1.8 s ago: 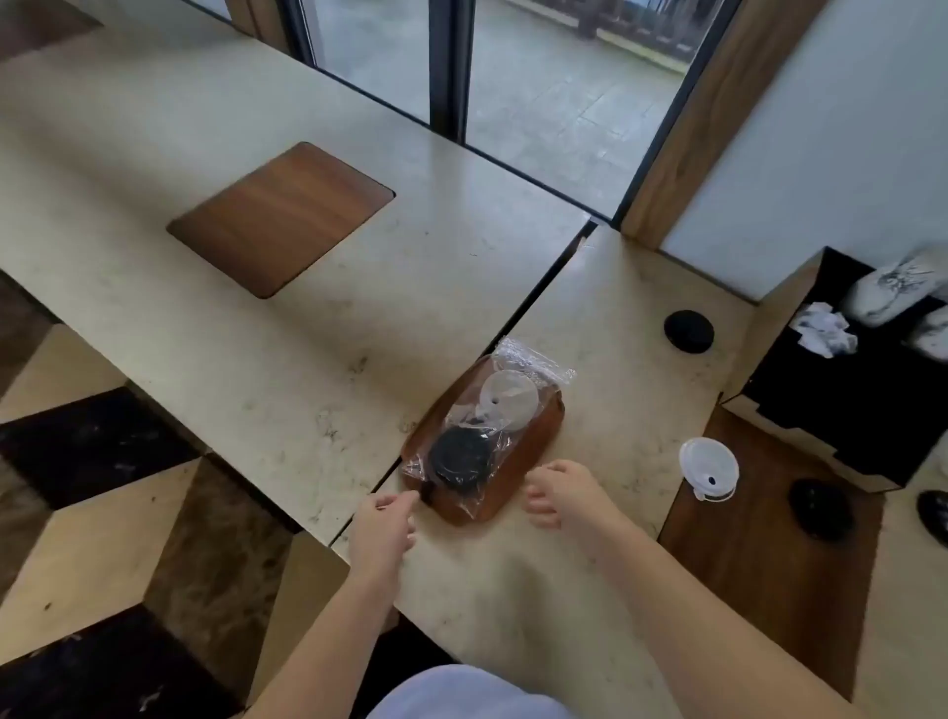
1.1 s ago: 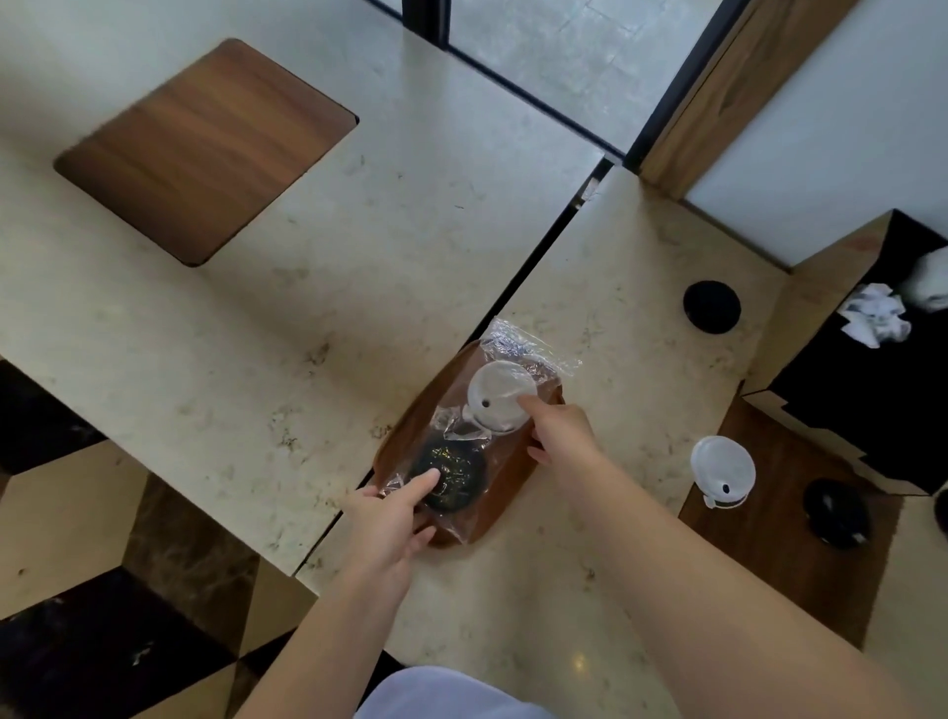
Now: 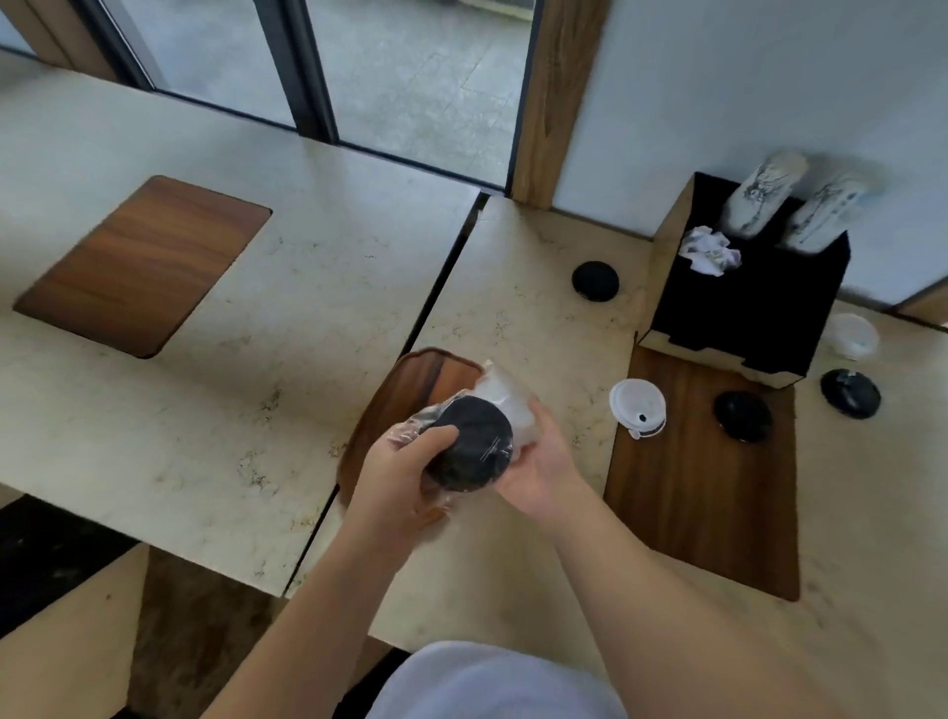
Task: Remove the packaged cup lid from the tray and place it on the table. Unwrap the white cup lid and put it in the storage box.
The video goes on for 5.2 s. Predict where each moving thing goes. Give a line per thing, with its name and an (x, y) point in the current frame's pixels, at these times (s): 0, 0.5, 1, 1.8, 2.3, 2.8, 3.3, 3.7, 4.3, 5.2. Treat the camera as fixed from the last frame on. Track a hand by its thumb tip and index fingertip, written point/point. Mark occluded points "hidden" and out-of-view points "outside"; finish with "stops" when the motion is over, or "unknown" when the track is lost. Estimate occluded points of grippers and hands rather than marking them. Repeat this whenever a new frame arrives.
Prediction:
clear plastic bag: (471, 422) (631, 546) (650, 588) (647, 567) (654, 566) (649, 564) (648, 562) (647, 557) (654, 560) (657, 564)
white cup lid: (507, 408) (682, 535) (699, 614) (690, 591) (688, 581) (687, 574) (682, 572) (679, 572) (679, 572) (672, 575)
black cup lid: (470, 443) (566, 541) (584, 556) (588, 549) (579, 544) (587, 553) stops
left hand: (454, 434)/(459, 413) (558, 525)/(550, 516) (579, 538)/(554, 508) (593, 593)/(613, 543) (627, 590)/(639, 545) (668, 634)/(692, 576) (677, 640)/(690, 577) (674, 641)/(687, 577) (676, 642)/(689, 580) (629, 600)/(627, 545)
right hand: (526, 395)/(476, 413) (696, 539)/(686, 531) (704, 639)/(698, 647) (710, 618)/(740, 615) (724, 621)/(742, 625) (711, 554)/(724, 585) (717, 560)/(728, 575) (732, 573)/(735, 600) (763, 576)/(759, 586) (732, 592)/(724, 590)

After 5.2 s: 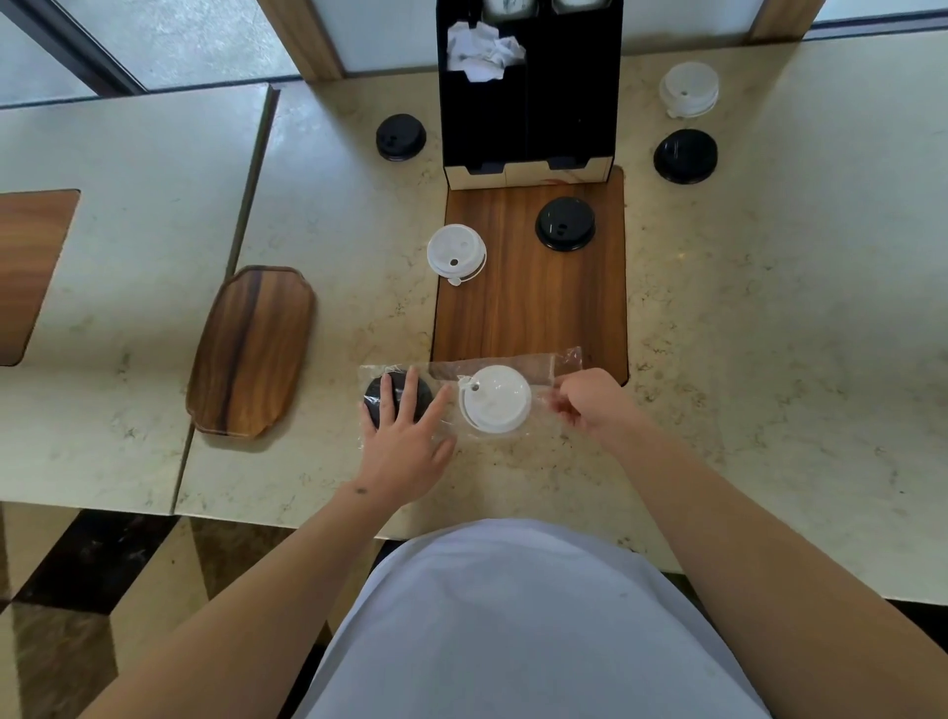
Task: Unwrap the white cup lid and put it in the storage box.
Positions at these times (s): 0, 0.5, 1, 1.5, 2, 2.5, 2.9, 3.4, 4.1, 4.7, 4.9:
clear plastic bag: (467, 393) (465, 396) (464, 397) (481, 372) (496, 345) (493, 300) (486, 282) (488, 268) stops
white cup lid: (495, 399) (494, 400) (489, 403) (554, 359) (574, 220) (568, 141) (578, 116) (568, 140) (565, 148) stops
black cup lid: (397, 400) (398, 399) (399, 399) (407, 380) (412, 351) (422, 317) (411, 300) (418, 279) stops
left hand: (452, 431)/(447, 385) (458, 436)/(452, 385) (454, 442)/(450, 387) (460, 413)/(456, 360) (435, 384)/(437, 332) (446, 334)/(437, 291) (438, 322)/(433, 292) (441, 303)/(433, 272) (435, 307)/(426, 265) stops
right hand: (561, 397)/(549, 398) (509, 388)/(536, 416) (500, 396)/(520, 412) (566, 341)/(576, 359) (591, 203)/(598, 213) (574, 106)/(588, 111) (560, 96)/(563, 85) (551, 120)/(550, 112) (582, 162)/(558, 131) (557, 157)/(562, 123) (553, 159)/(562, 119)

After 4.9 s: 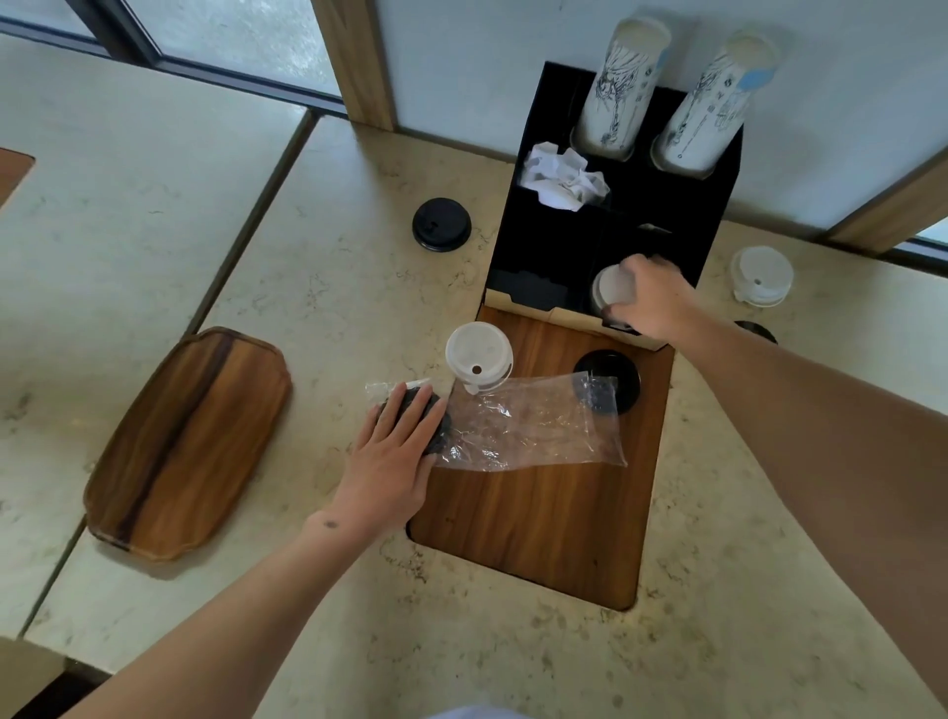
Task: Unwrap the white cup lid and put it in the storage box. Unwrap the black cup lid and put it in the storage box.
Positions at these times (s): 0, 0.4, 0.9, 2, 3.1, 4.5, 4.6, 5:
clear plastic bag: (504, 424) (504, 446) (510, 518) (509, 576) (531, 551) (539, 549) (533, 549) (489, 512)
black cup lid: (416, 420) (423, 461) (454, 607) (480, 663) (500, 676) (516, 677) (506, 679) (512, 657)
left hand: (432, 449)/(436, 395) (429, 496)/(446, 437) (464, 640)/(465, 569) (447, 650)/(447, 630) (472, 679)/(481, 619) (499, 619)/(490, 630) (483, 612)/(477, 629) (397, 568)/(400, 576)
right hand: (606, 311)/(625, 268) (618, 460)/(618, 447) (605, 638)/(581, 621) outside/(529, 702) outside/(531, 693) (531, 689)/(523, 675) (517, 694)/(519, 684) (527, 664)/(517, 646)

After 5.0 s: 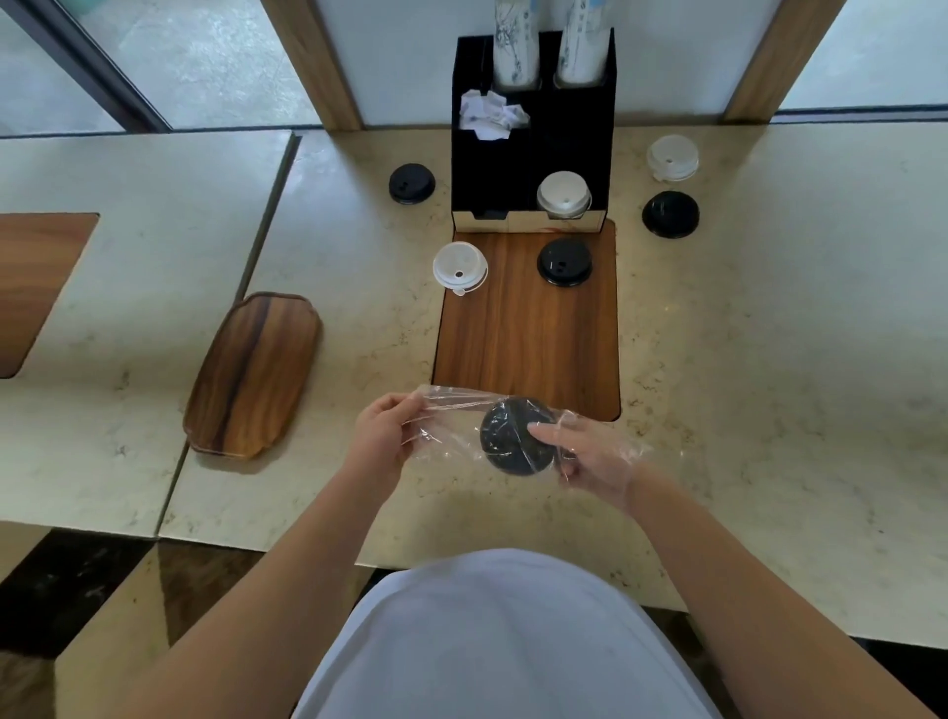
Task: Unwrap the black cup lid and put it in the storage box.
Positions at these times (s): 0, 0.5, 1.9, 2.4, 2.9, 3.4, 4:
clear plastic bag: (511, 433) (415, 394) (355, 327) stops
black cup lid: (518, 436) (550, 386) (491, 326) (494, 257) (486, 177) (494, 187) (494, 191)
left hand: (422, 399)/(426, 406) (302, 412)/(310, 409) (459, 299)/(452, 311) (470, 241)/(471, 250) (465, 163)/(458, 165) (449, 137)/(477, 181) (453, 137)/(496, 171)
right hand: (528, 429)/(523, 435) (550, 377)/(556, 392) (497, 315)/(499, 327) (505, 235)/(514, 245) (500, 160)/(517, 154) (537, 136)/(524, 184) (523, 139)/(518, 194)

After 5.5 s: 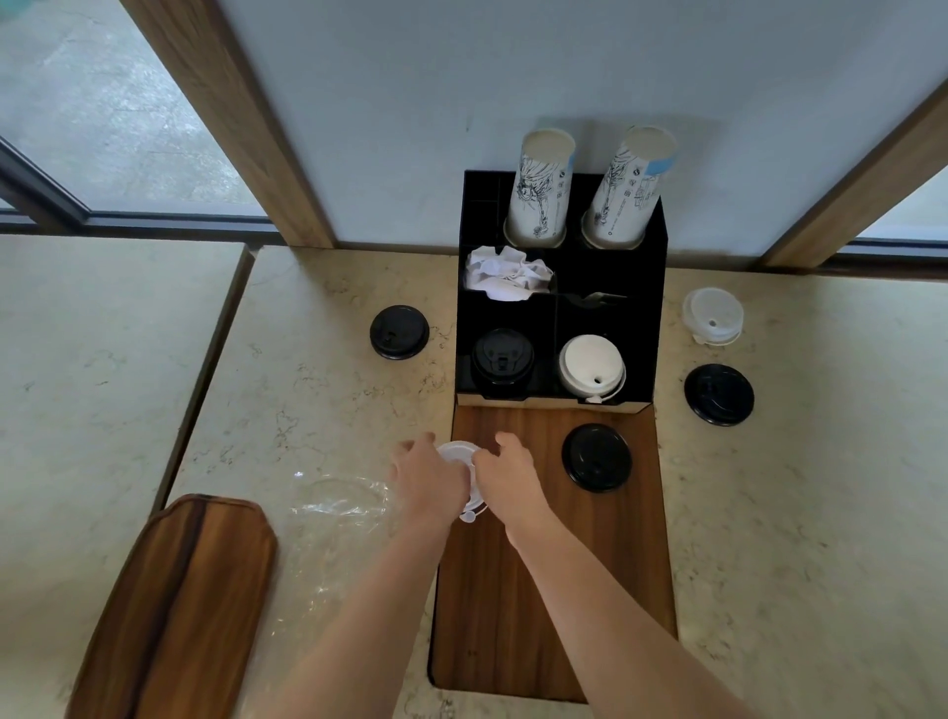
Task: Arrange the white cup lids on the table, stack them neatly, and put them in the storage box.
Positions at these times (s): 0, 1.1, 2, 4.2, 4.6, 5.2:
white cup lid: (462, 476) (514, 428) (613, 359) hidden (616, 505) (617, 507)
white cup lid: (713, 316) (713, 316) (707, 308) (678, 499) (621, 463) (640, 483)
left hand: (447, 470)/(428, 439) (518, 415)/(508, 399) (600, 342)/(602, 340) unknown
right hand: (484, 456)/(498, 435) (571, 429)/(554, 445) (681, 328)/(725, 286) (677, 543)/(655, 442) (697, 480)/(672, 442) (671, 480)/(664, 391)

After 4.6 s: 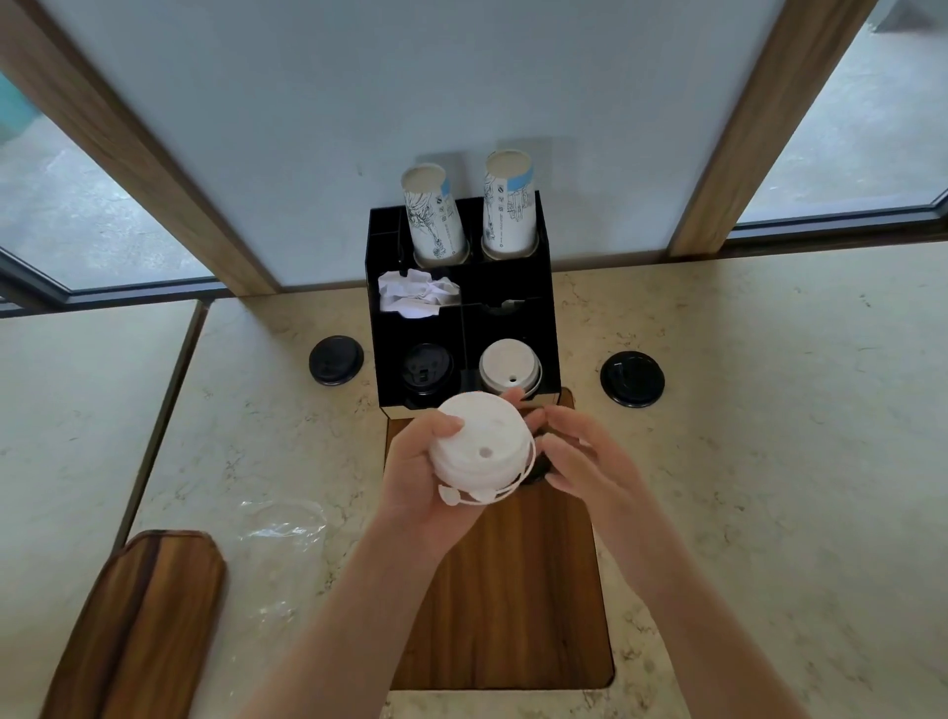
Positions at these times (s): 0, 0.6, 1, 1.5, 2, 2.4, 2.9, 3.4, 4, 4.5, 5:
white cup lid: (481, 477) (480, 478) (495, 468) (484, 470) (472, 484) (496, 499) (519, 466) hidden hidden hidden hidden
white cup lid: (481, 439) (486, 451) (536, 417) (500, 434) (495, 448) (505, 442) (511, 426) (509, 352) stops
left hand: (472, 429)/(503, 399) (465, 386)/(523, 416) (474, 402)/(538, 436) (449, 376)/(508, 399) (428, 377)/(515, 384) (488, 385)/(532, 398) (513, 417)/(507, 404) (493, 375)/(490, 345) (509, 406)/(482, 355) (511, 396)/(487, 354) (512, 419)/(493, 383)
right hand: (536, 441)/(531, 415) (501, 442)/(507, 369) (531, 398)/(507, 383) (474, 441)/(491, 387) (474, 504)/(486, 391) (475, 480)/(491, 381) (497, 477)/(524, 395) (518, 392)/(522, 324) (521, 387)/(519, 330) (517, 385)/(518, 329) (517, 377)/(515, 319)

